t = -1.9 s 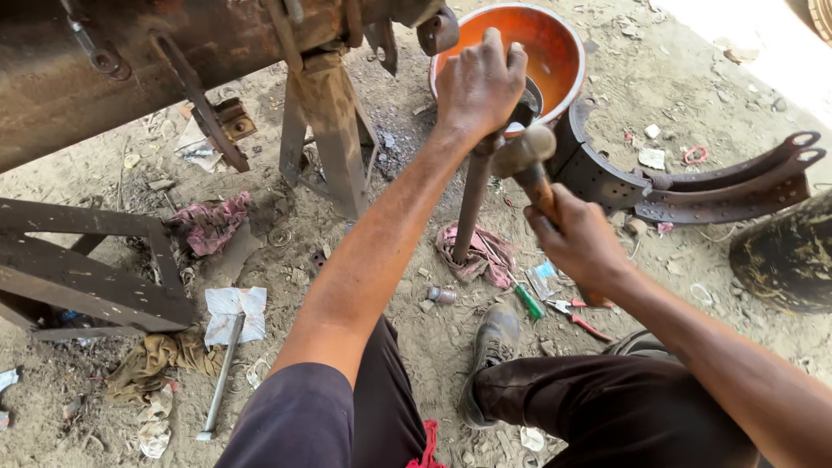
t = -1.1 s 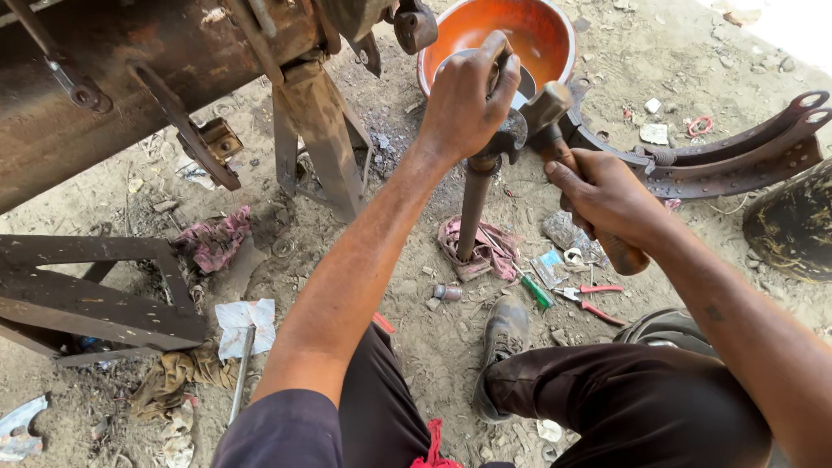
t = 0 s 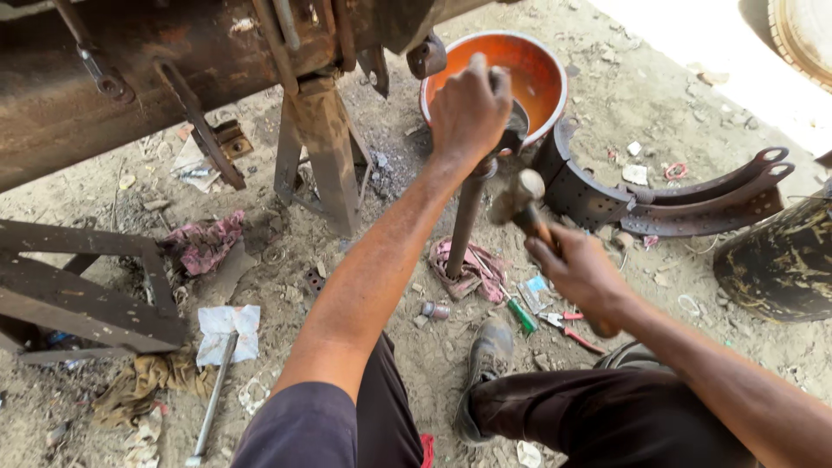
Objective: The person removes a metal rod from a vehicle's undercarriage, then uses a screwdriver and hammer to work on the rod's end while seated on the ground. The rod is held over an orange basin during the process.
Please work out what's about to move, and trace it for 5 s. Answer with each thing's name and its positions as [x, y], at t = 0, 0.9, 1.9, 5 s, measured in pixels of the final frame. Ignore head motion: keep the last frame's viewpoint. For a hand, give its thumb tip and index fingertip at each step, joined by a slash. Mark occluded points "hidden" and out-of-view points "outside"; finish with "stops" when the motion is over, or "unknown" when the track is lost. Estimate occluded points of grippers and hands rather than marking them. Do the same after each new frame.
hammer with wooden handle: [538, 231] [591, 175] [563, 227] [548, 233]
metal rod with S-shaped cam head: [473, 192] [489, 199] [472, 196] [441, 229]
left hand: [498, 70]/[491, 84] [542, 97]/[530, 102] [500, 80]/[492, 79] [493, 116]/[489, 111]
right hand: [532, 240]/[540, 253] [586, 168]/[576, 205] [549, 230]/[557, 249] [531, 232]/[537, 248]

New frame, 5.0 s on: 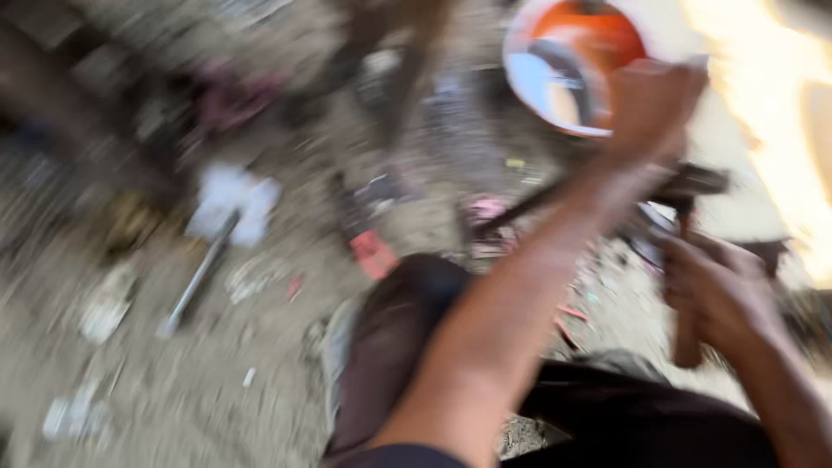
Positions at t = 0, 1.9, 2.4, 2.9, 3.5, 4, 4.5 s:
hammer with wooden handle: [684, 247] [663, 253] [683, 250] [678, 222] [690, 224] [667, 225] [680, 243]
metal rod with S-shaped cam head: [553, 195] hidden hidden [608, 199] [603, 184] [599, 187] [586, 189]
right hand: [665, 239]/[658, 255] [635, 243]/[626, 254] [683, 205]/[662, 233] [676, 203]/[657, 228] [673, 213]/[651, 239] [656, 214]/[640, 242] [671, 221]/[654, 249]

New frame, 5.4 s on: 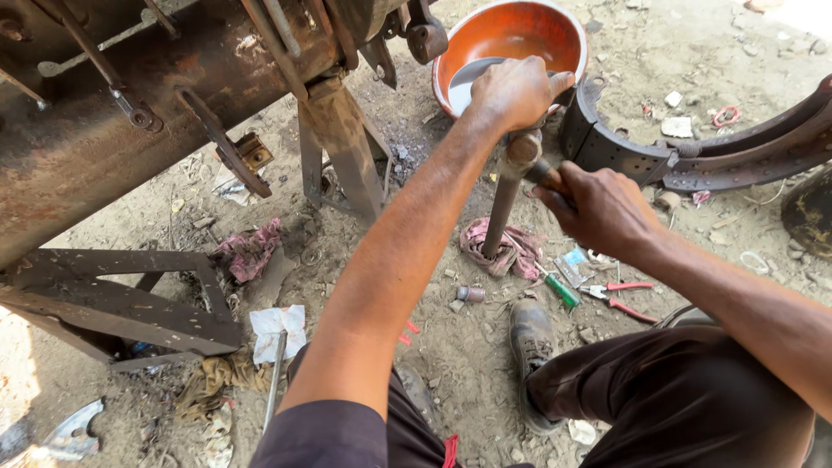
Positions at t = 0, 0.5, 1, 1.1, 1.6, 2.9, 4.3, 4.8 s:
hammer with wooden handle: [553, 182] [603, 169] [609, 174] [610, 169] [600, 143] [589, 187] hidden [711, 211]
left hand: [571, 78]/[534, 87] [568, 79]/[531, 78] [564, 85]/[528, 87] [562, 89]/[529, 86] [564, 115]/[533, 109] [560, 87]/[521, 91] unknown
right hand: [539, 194]/[565, 195] [586, 170]/[602, 190] [586, 166]/[595, 195] [589, 158]/[595, 189] [582, 120]/[578, 159] [571, 191]/[580, 213] unknown

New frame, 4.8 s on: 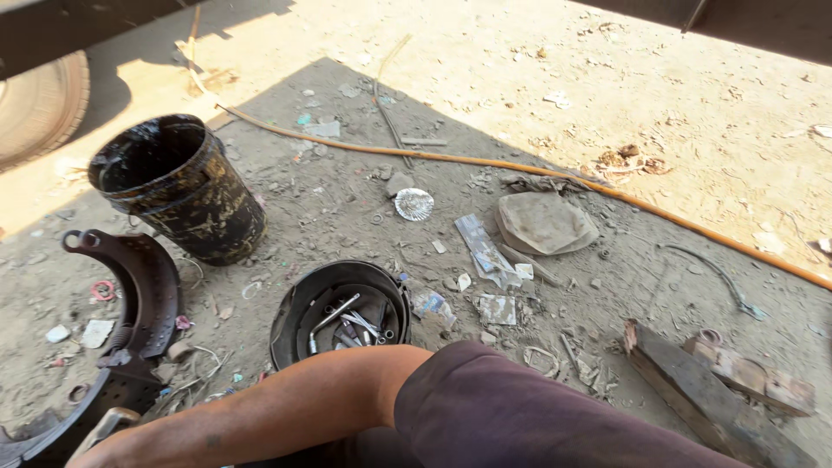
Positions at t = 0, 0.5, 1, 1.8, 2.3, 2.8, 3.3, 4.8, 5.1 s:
hammer with wooden handle: [104, 432] outside outside outside outside outside outside outside outside
right hand: [32, 466]/outside outside outside outside outside outside outside outside outside

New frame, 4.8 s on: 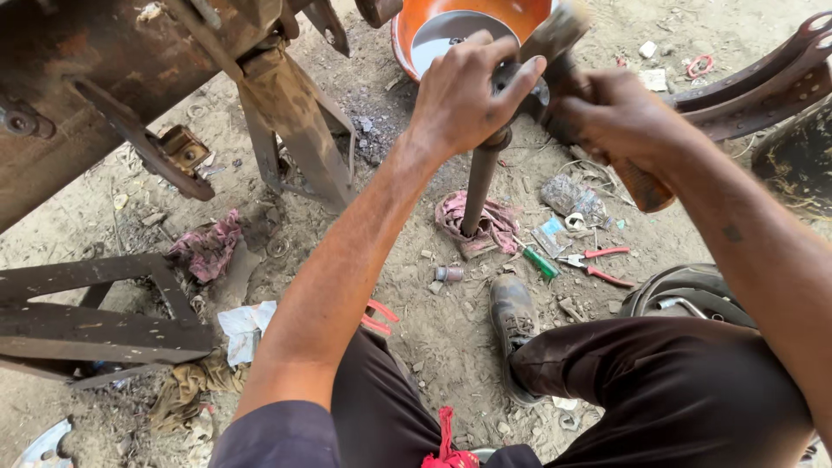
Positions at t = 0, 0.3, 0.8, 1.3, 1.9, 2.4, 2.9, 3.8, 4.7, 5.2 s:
hammer with wooden handle: [585, 101] [578, 143] [585, 156] [569, 149] [597, 126] [589, 135] [615, 137] [608, 122] [625, 130] [590, 173]
metal rod with S-shaped cam head: [485, 159] [479, 159] [475, 153] [460, 148] [480, 162] [495, 171] [502, 169] [496, 169] [478, 149] [498, 146]
left hand: [538, 67]/[505, 71] [533, 67]/[487, 92] [523, 34]/[487, 68] [498, 24]/[469, 62] [534, 60]/[492, 88] [551, 115]/[473, 43] [508, 157]/[492, 109] [509, 158]/[501, 129] [510, 146]/[475, 107] [525, 155]/[511, 114]
right hand: [553, 108]/[559, 120] [562, 148]/[565, 157] [557, 160]/[574, 179] [541, 153]/[554, 169] [578, 107]/[578, 145] [555, 116]/[564, 156] [587, 118]/[585, 154] [584, 107]/[585, 142] [594, 118]/[600, 144] [568, 164]/[573, 191]

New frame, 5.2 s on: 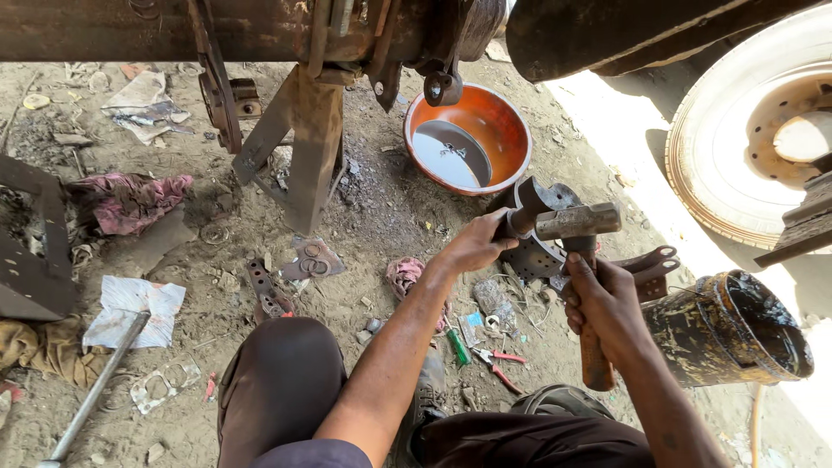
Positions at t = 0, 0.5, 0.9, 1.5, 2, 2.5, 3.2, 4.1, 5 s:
hammer with wooden handle: [585, 273] [559, 276] [529, 278] [534, 284] [527, 281] [535, 287] [559, 260] [584, 274] [556, 267]
left hand: [520, 246]/[518, 214] [504, 231]/[483, 203] [512, 234]/[501, 188] [513, 236]/[506, 195] [505, 233]/[503, 194] [509, 235]/[502, 195] [510, 241]/[501, 200] [504, 243]/[509, 217] [512, 239]/[494, 192]
right hand: [573, 261]/[567, 281] [547, 269]/[545, 291] [527, 264]/[520, 281] [530, 265]/[524, 281] [518, 273]/[513, 292] [526, 274]/[519, 293] [548, 247]/[542, 267] [571, 253]/[566, 272] [539, 261]/[539, 274]

